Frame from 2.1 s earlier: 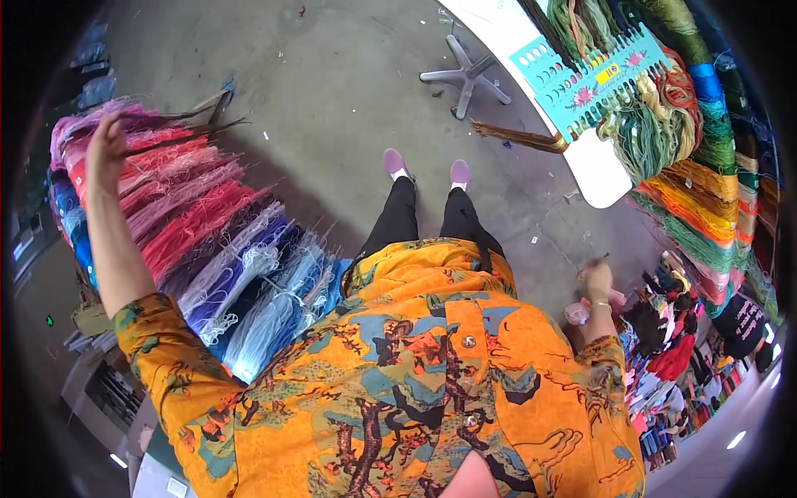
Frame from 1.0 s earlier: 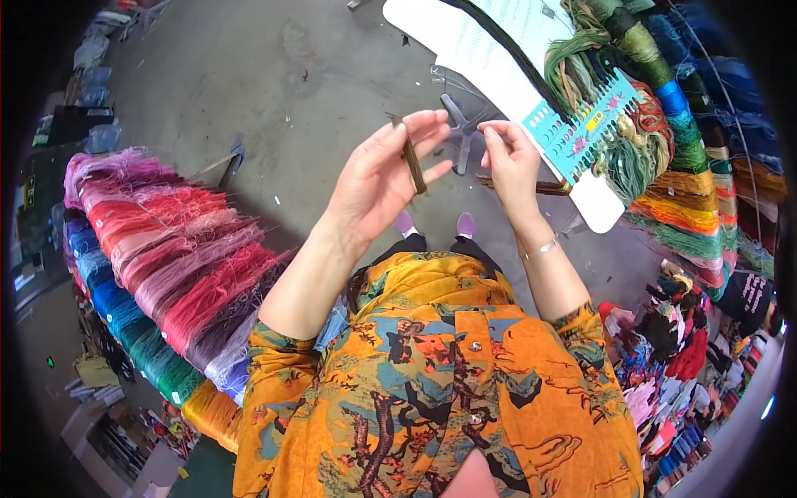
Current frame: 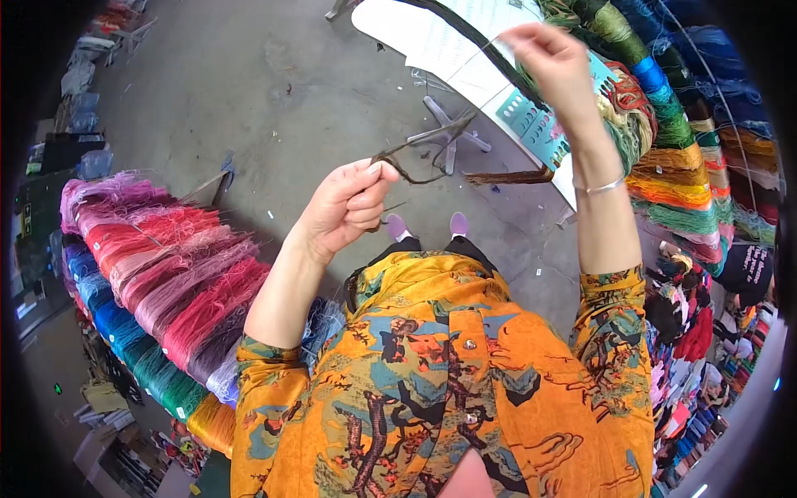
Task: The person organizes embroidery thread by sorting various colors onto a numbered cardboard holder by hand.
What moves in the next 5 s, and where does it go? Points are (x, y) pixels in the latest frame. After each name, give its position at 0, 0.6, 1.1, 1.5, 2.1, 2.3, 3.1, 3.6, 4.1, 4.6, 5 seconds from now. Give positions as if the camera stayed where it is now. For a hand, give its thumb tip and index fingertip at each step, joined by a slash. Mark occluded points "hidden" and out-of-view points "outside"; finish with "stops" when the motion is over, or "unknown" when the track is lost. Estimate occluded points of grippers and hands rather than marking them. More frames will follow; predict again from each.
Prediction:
olive-brown thread bundle: (398, 168) (252, 192) (276, 167) (265, 153) (152, 4) (221, 86) (480, 125) (520, 131) (547, 122) (563, 117) (564, 111)
left hand: (370, 168)/(387, 178) (221, 200)/(225, 202) (254, 103)/(274, 96) unknown

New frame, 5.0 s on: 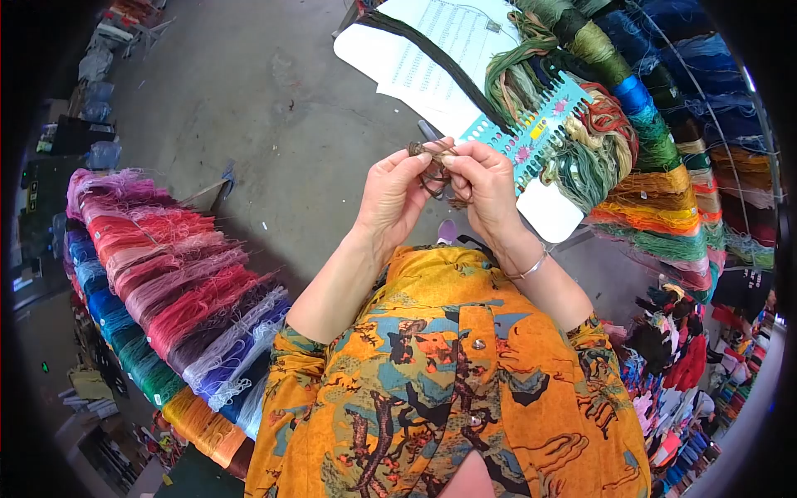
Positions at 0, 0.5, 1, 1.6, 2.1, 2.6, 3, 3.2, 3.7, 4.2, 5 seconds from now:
left hand: (426, 155)/(441, 147) (417, 149)/(434, 142) (410, 147)/(432, 137) (405, 150)/(442, 135) (409, 152)/(446, 138) (418, 155)/(445, 141) (413, 155)/(442, 142) (411, 156)/(439, 144) (399, 150)/(439, 133) (404, 154)/(446, 140) (424, 158)/(432, 135)
right hand: (448, 157)/(445, 156) (453, 146)/(450, 144) (461, 141)/(452, 143) (428, 162)/(422, 153) (438, 163)/(432, 160) (442, 160)/(439, 160) (440, 156)/(440, 156) (450, 151)/(447, 149) (438, 162)/(432, 154) (435, 165)/(433, 161) (441, 160)/(440, 161)

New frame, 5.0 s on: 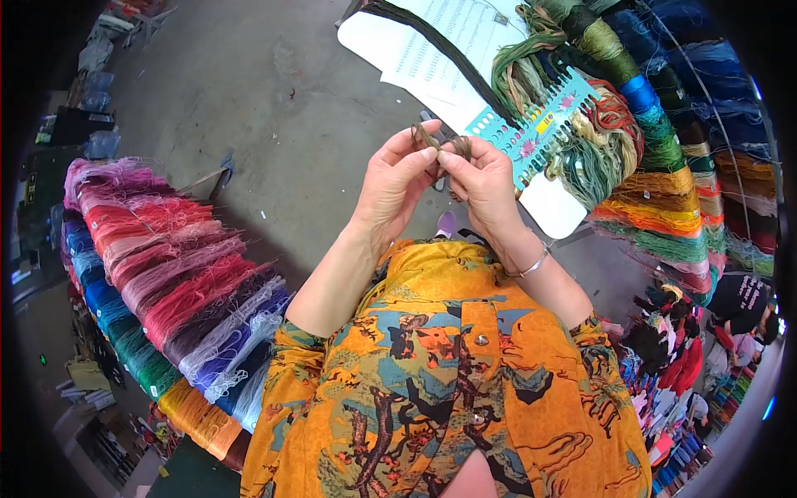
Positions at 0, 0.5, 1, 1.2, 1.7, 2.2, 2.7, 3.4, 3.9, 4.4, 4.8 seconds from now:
olive-brown thread bundle: (436, 146) (435, 149) (436, 149) (438, 148) (439, 147) (442, 147) (477, 192) (576, 320) (633, 318) (663, 307) (647, 252)
thin bunch of olive-brown strands: hidden hidden hidden hidden hidden hidden (364, 137) (180, 135) (219, 110) (405, 120) (599, 198)
left hand: (430, 150)/(438, 127) (425, 152)/(434, 123) (430, 152)/(434, 124) (430, 151)/(435, 125) (419, 143)/(433, 123) (412, 135)/(446, 127) (339, 131)/(344, 140) (170, 111)/(175, 106) (186, 86)/(203, 73) (415, 53)/(438, 58) (623, 268)/(643, 244)
right hand: (446, 153)/(446, 154) (450, 153)/(451, 152) (446, 155)/(446, 154) (449, 153)/(450, 153) (450, 152)/(449, 150) (438, 156)/(437, 155) (516, 208)/(509, 210) (648, 353)/(642, 357) (658, 334)/(653, 341) (690, 327)/(684, 316) (658, 268)/(648, 265)

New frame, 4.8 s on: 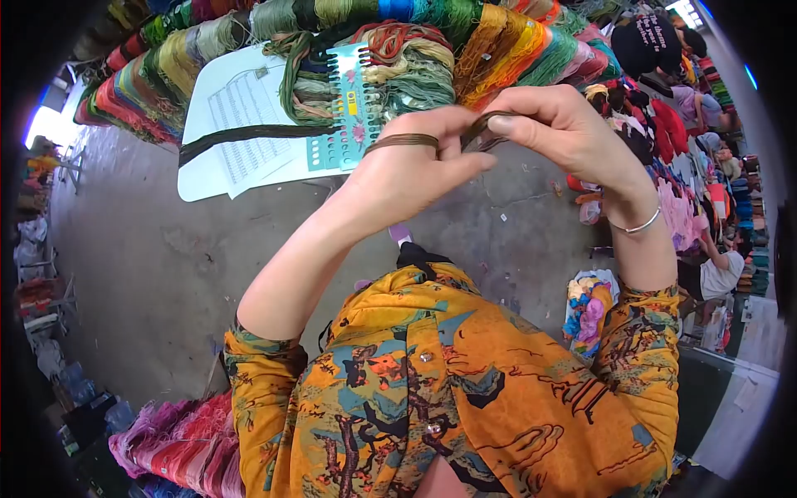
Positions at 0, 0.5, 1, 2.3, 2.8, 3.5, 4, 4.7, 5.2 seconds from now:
olive-brown thread bundle: (483, 124) (369, 150) (431, 116) (388, 146) (365, 138) (361, 144) (358, 148) (325, 158) (334, 148)
thin bunch of olive-brown strands: (401, 139) (222, 148) (269, 164) (277, 167) (294, 159) (289, 147) (291, 145) (269, 152) (281, 146)
teal thread holder card with threads: (347, 110) (347, 110) (347, 110) (362, 109) stops
left hand: (476, 160)/(477, 121) (282, 125)/(292, 145) (302, 144)/(312, 153) (307, 146)/(313, 144) (328, 152)/(326, 148) (320, 139)/(327, 140) (321, 142)/(325, 144) (299, 141)/(304, 147) (315, 134)/(324, 142)
right hand: (501, 126)/(497, 131) (412, 178)/(425, 190) (548, 90)/(545, 86) (336, 134)/(336, 133) (336, 122)/(335, 120) (334, 130)/(337, 128) (333, 134)/(335, 129) (329, 138)/(333, 132) (325, 136)/(333, 129)

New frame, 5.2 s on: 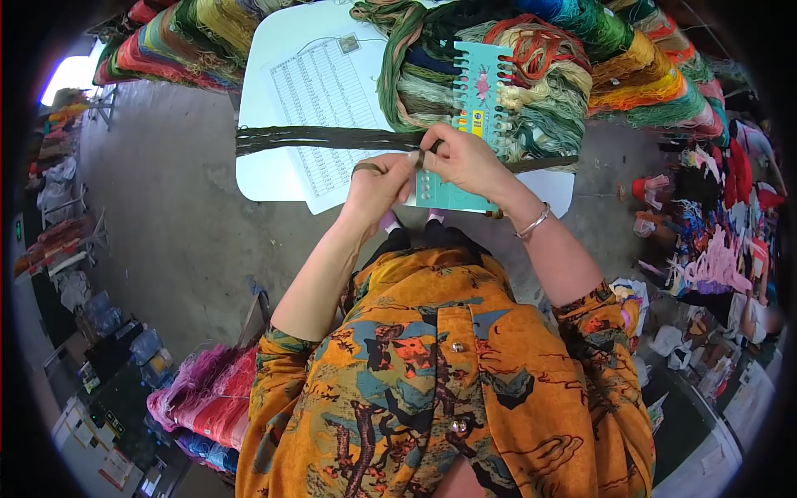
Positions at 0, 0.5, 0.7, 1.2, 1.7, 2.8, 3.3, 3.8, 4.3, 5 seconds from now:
olive-brown thread bundle: (423, 153) (405, 163) (313, 168) (337, 176) (352, 169) (324, 163) (324, 163) (324, 163) (324, 163) hidden
thin bunch of olive-brown strands: (369, 167) (354, 170) (219, 187) hidden hidden (300, 232) (317, 204) (421, 197) (654, 311) (670, 362)
left hand: (414, 161)/(422, 171) (382, 160)/(381, 167) (208, 195)/(209, 204) (348, 186)/(343, 169) (349, 171)/(346, 166) (289, 221)/(311, 213) (300, 208)/(327, 192) (403, 197)/(440, 191) (648, 299)/(655, 285) (671, 341)/(668, 342)
right hand: (424, 161)/(432, 149) (416, 160)/(428, 151) (413, 165)/(429, 153) (423, 169)/(420, 156) (436, 161)/(433, 156) (382, 191)/(382, 184) (339, 207)/(334, 207) (434, 217)/(428, 213) (666, 321)/(658, 314) (678, 377)/(678, 372)

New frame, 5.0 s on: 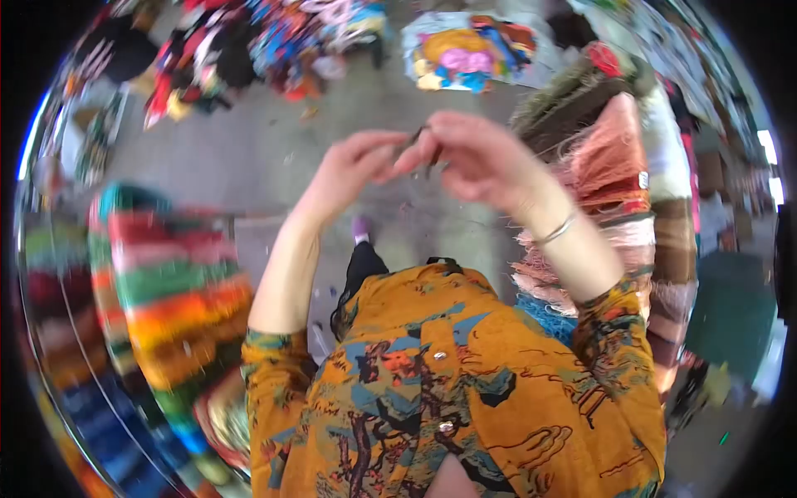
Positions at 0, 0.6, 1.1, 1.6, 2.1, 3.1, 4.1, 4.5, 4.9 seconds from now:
thin bunch of olive-brown strands: (421, 144) (563, 113) (594, 116) (591, 106) (589, 107) (595, 115) (553, 126) (348, 261) hidden
left hand: (382, 151)/(393, 140) (494, 35)/(506, 38) (617, 66)/(626, 71) (624, 84)/(632, 90) (600, 91)/(596, 93) (611, 64)/(607, 59) (627, 88)/(627, 89) stops
right hand: (443, 125)/(426, 143) (583, 107)/(582, 105) (595, 105)/(596, 109) (590, 105)/(592, 106) (587, 102)/(588, 104) (593, 109)/(594, 110) (551, 129)/(547, 126) (306, 284)/(307, 276) (386, 232)/(381, 234)

